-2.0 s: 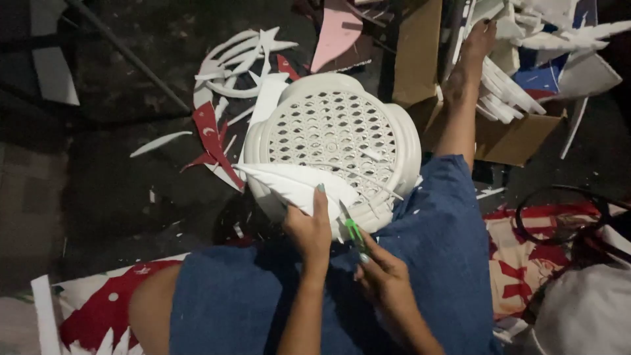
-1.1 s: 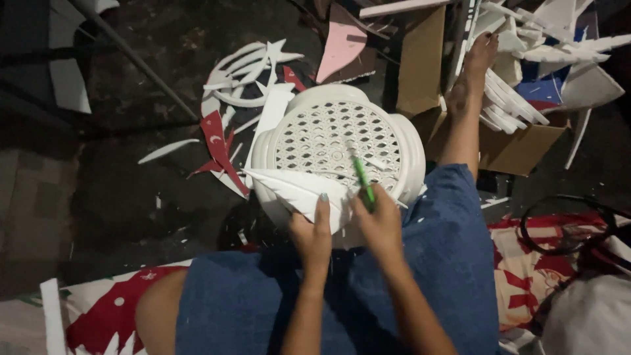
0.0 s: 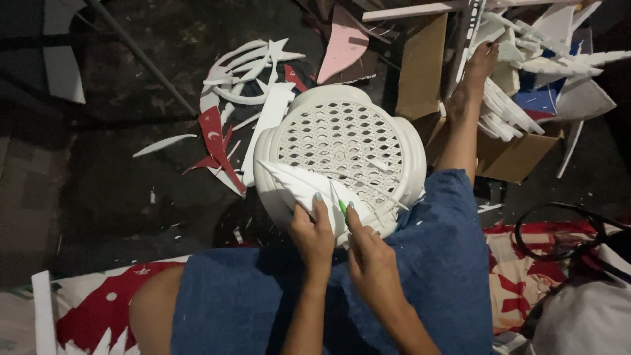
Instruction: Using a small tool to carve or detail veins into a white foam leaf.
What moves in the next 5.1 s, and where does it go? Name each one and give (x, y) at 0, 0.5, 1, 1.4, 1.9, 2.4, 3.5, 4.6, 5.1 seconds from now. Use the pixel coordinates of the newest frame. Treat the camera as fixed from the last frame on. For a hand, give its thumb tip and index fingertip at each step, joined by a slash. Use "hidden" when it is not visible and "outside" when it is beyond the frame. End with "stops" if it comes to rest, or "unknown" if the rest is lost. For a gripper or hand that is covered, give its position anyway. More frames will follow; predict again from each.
white foam leaf: (317, 194) (318, 195) (317, 195) (314, 196) (315, 196) (314, 194) (308, 192) (323, 202) (328, 205)
green utility knife: (344, 208) (340, 206) (345, 220) (356, 209) (347, 206) (347, 222) (349, 172) (343, 204) (332, 208)
left hand: (317, 201)/(322, 211) (321, 202)/(320, 213) (318, 202)/(319, 215) (318, 203)/(319, 213) (319, 203)/(320, 213) (318, 203)/(317, 210) (315, 200)/(319, 215) (308, 200)/(310, 200) (309, 200)/(311, 200)
right hand: (355, 250)/(350, 207) (347, 252)/(345, 208) (360, 272)/(352, 225) (376, 257)/(366, 207) (363, 245)/(353, 206) (356, 253)/(350, 225) (343, 197)/(347, 192) (358, 248)/(349, 204) (345, 255)/(336, 213)

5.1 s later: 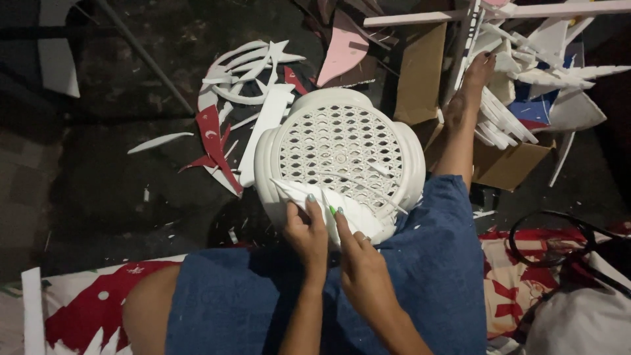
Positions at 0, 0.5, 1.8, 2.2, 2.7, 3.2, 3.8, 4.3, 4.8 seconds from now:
white foam leaf: (329, 208) (331, 213) (331, 210) (335, 214) (341, 216) (345, 219) (347, 218) (342, 218) (349, 211)
green utility knife: (333, 211) (341, 231) (343, 229) (417, 218) (359, 182) (353, 183) (414, 162) (375, 204) (406, 237)
left hand: (310, 202)/(312, 203) (309, 203)/(306, 196) (310, 202)/(308, 197) (318, 203)/(317, 207) (330, 202)/(328, 219) (331, 202)/(328, 221) (329, 201)/(328, 217) (318, 205)/(325, 212) (337, 184)/(330, 171)
right hand: (346, 258)/(338, 216) (361, 285)/(345, 236) (363, 266)/(350, 234) (422, 248)/(426, 222) (361, 207)/(358, 195) (356, 202)/(352, 196) (409, 181)/(414, 174) (372, 223)/(371, 213) (398, 256)/(396, 243)

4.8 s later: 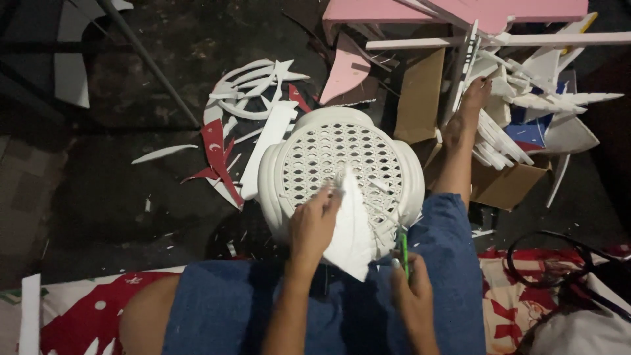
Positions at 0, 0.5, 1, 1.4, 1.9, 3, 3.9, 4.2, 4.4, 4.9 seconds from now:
white foam leaf: (349, 225) (356, 229) (344, 217) (346, 212) (345, 212) (342, 216) (347, 212) (350, 213) (346, 216) (356, 221)
green utility knife: (404, 251) (395, 236) (375, 213) (342, 210) (336, 209) (348, 212) (348, 218) (348, 222) (375, 233) (425, 232)
left hand: (338, 198)/(331, 185) (361, 207)/(341, 184) (330, 199)/(324, 193) (327, 204)/(319, 197) (327, 206)/(323, 202) (326, 207)/(322, 200) (330, 206)/(324, 197) (332, 207)/(323, 197) (330, 202)/(324, 191) (351, 217)/(331, 191)
right hand: (397, 270)/(394, 257) (388, 258)/(380, 244) (378, 249)/(381, 211) (351, 254)/(347, 212) (343, 258)/(341, 211) (362, 251)/(353, 211) (358, 252)/(353, 218) (357, 255)/(352, 225) (382, 261)/(382, 235) (428, 270)/(433, 229)

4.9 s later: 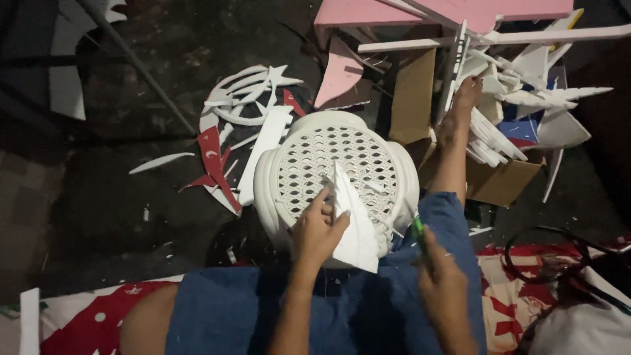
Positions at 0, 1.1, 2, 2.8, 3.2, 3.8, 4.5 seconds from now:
green utility knife: (419, 230) (353, 217) (361, 212) (356, 217) (362, 230) (377, 226) (349, 208)
left hand: (346, 217)/(325, 192) (335, 224)/(331, 207) (335, 224)/(330, 206) (336, 224)/(332, 208) (334, 224)/(330, 207) (336, 226)/(319, 195) (340, 233)/(325, 204)
right hand: (423, 267)/(426, 226) (369, 258)/(357, 221) (384, 253)/(367, 212) (378, 247)/(361, 219) (380, 263)/(371, 235) (391, 260)/(386, 227) (369, 249)/(356, 212)

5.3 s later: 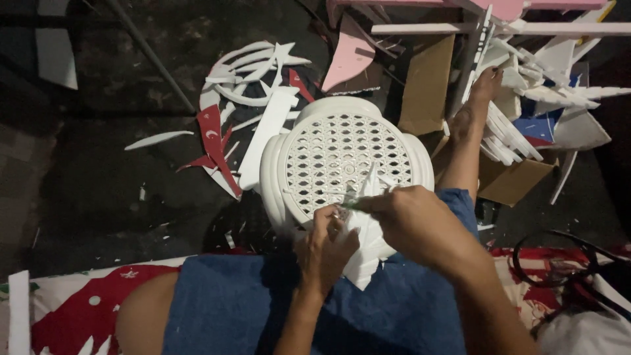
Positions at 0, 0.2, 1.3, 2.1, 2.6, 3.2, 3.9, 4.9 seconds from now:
white foam leaf: (367, 229) (365, 228) (382, 248) (367, 237) (353, 222) stops
green utility knife: (356, 203) (379, 159) (419, 217) (400, 222) (402, 232) (374, 232) (363, 231) (378, 246)
left hand: (357, 232)/(337, 210) (359, 227)/(334, 213) (370, 222)/(372, 216) (361, 233)/(353, 211) (345, 228)/(338, 202) (347, 228)/(338, 209) stops
right hand: (391, 217)/(366, 200) (401, 186)/(386, 162) (407, 245)/(405, 231) (387, 232)/(388, 230) (401, 259)/(395, 248) (382, 271)/(380, 232) (373, 277)/(368, 236) (402, 299)/(385, 250)

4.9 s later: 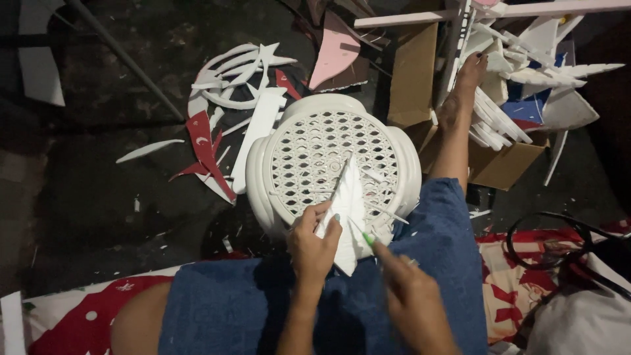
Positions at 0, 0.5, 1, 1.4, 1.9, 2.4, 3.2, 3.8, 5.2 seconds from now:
green utility knife: (369, 239) (362, 223) (360, 228) (363, 239) (376, 231) (360, 238) (343, 234) (352, 253) (353, 230)
right hand: (395, 290)/(375, 242) (383, 260)/(370, 223) (378, 262)/(367, 230) (380, 268)/(370, 238) (383, 263)/(383, 231) (374, 289)/(367, 240) (352, 292)/(347, 240) (375, 313)/(359, 257) (374, 271)/(359, 235)

